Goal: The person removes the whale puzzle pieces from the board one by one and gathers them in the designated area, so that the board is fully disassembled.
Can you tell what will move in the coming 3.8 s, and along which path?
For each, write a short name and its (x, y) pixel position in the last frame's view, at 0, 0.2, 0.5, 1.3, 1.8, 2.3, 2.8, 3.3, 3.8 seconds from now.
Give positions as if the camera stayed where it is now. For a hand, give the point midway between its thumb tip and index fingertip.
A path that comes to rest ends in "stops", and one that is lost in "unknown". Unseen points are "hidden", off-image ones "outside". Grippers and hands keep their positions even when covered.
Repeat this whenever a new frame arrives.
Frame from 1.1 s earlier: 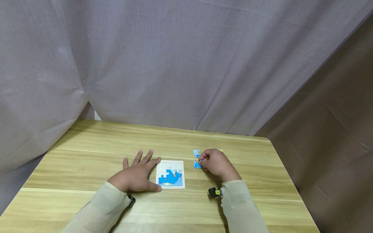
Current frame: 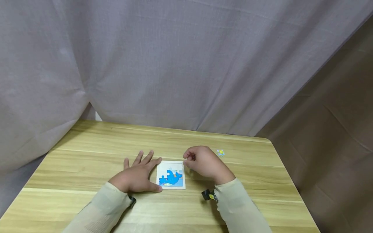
blue whale back puzzle piece: (171, 174) (171, 174) (171, 174) (171, 174) (170, 173) (170, 172) (170, 172) (171, 172) (192, 160)
right hand: (191, 161) (185, 164) (180, 169) (175, 172) (176, 172) (177, 172) (176, 171) (178, 169) (198, 157)

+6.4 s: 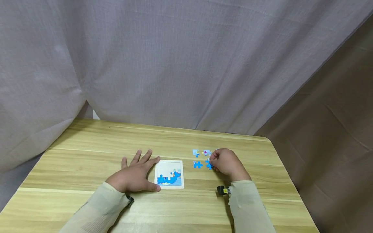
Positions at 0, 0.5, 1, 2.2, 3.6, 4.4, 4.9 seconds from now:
right hand: (216, 161) (217, 161) (216, 162) (184, 170) (181, 172) (182, 176) (183, 178)

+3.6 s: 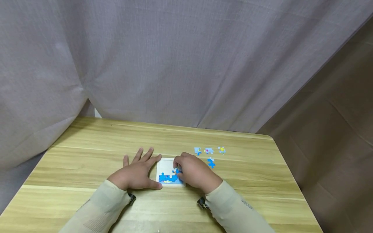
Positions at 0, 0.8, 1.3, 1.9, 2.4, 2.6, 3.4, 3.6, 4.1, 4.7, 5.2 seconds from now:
whale tail puzzle piece: (178, 171) (178, 174) (177, 176) (179, 176) (190, 165) (196, 160) (219, 154) (223, 154) (224, 160) (224, 162) (224, 163)
right hand: (183, 170) (184, 174) (185, 177) (186, 178) (194, 166) (199, 161) (226, 152) (230, 152) (232, 156) (232, 159) (232, 160)

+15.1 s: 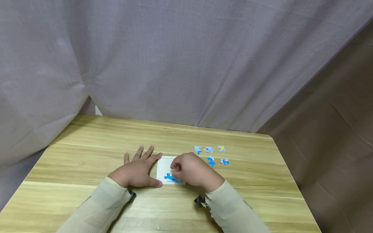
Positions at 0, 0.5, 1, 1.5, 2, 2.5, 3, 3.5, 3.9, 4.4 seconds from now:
blue whale belly puzzle piece: (170, 178) (169, 177) (168, 177) (169, 177) (168, 178) (170, 178) (196, 165) (217, 161) (217, 169) (213, 172)
right hand: (180, 173) (175, 178) (175, 178) (176, 177) (177, 175) (179, 174) (203, 162) (223, 158) (223, 165) (219, 169)

